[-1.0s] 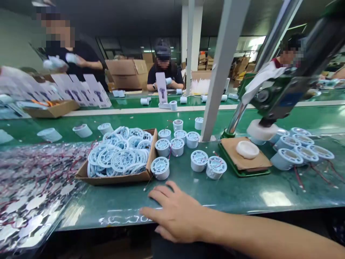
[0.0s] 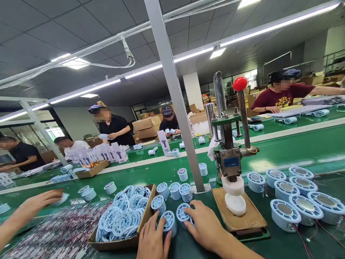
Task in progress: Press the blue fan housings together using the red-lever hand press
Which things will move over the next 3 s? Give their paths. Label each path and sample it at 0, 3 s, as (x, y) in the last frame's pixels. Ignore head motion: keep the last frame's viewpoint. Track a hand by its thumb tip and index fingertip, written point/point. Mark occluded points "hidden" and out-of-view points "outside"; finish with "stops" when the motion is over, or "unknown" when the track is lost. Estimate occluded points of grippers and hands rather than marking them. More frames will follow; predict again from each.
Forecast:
blue fan housing: (168, 223) (174, 235)
blue fan housing: (158, 204) (153, 230)
left hand: (168, 231)/(166, 221) (178, 241)/(168, 223)

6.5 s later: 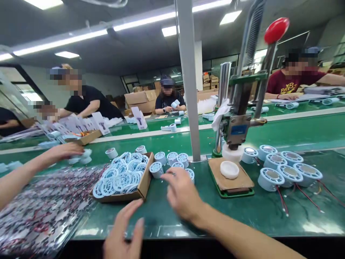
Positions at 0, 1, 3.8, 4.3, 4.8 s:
blue fan housing: (188, 176) (180, 193) hidden hidden hidden
left hand: (156, 210)/(154, 194) (186, 210)/(183, 176) unknown
right hand: (168, 189)/(160, 177) (181, 179)/(173, 172) (129, 241)/(136, 237) (116, 245)/(93, 246) (147, 172)/(141, 165)

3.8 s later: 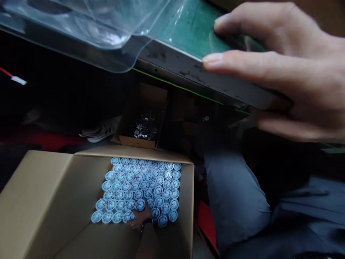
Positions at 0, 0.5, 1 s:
right hand: (265, 98)/(256, 101) (236, 90)/(198, 39) unknown

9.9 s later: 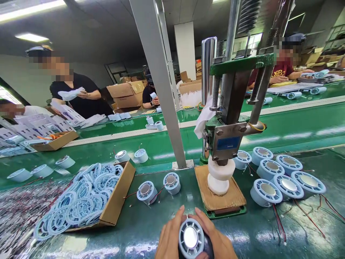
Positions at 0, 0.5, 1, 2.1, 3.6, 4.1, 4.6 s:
blue fan housing with metal disc and wires: hidden hidden (203, 197) (241, 234) (245, 189) hidden hidden
blue fan housing with metal disc and wires: (141, 155) (141, 155) (141, 155) (154, 156) hidden (153, 210) (135, 206)

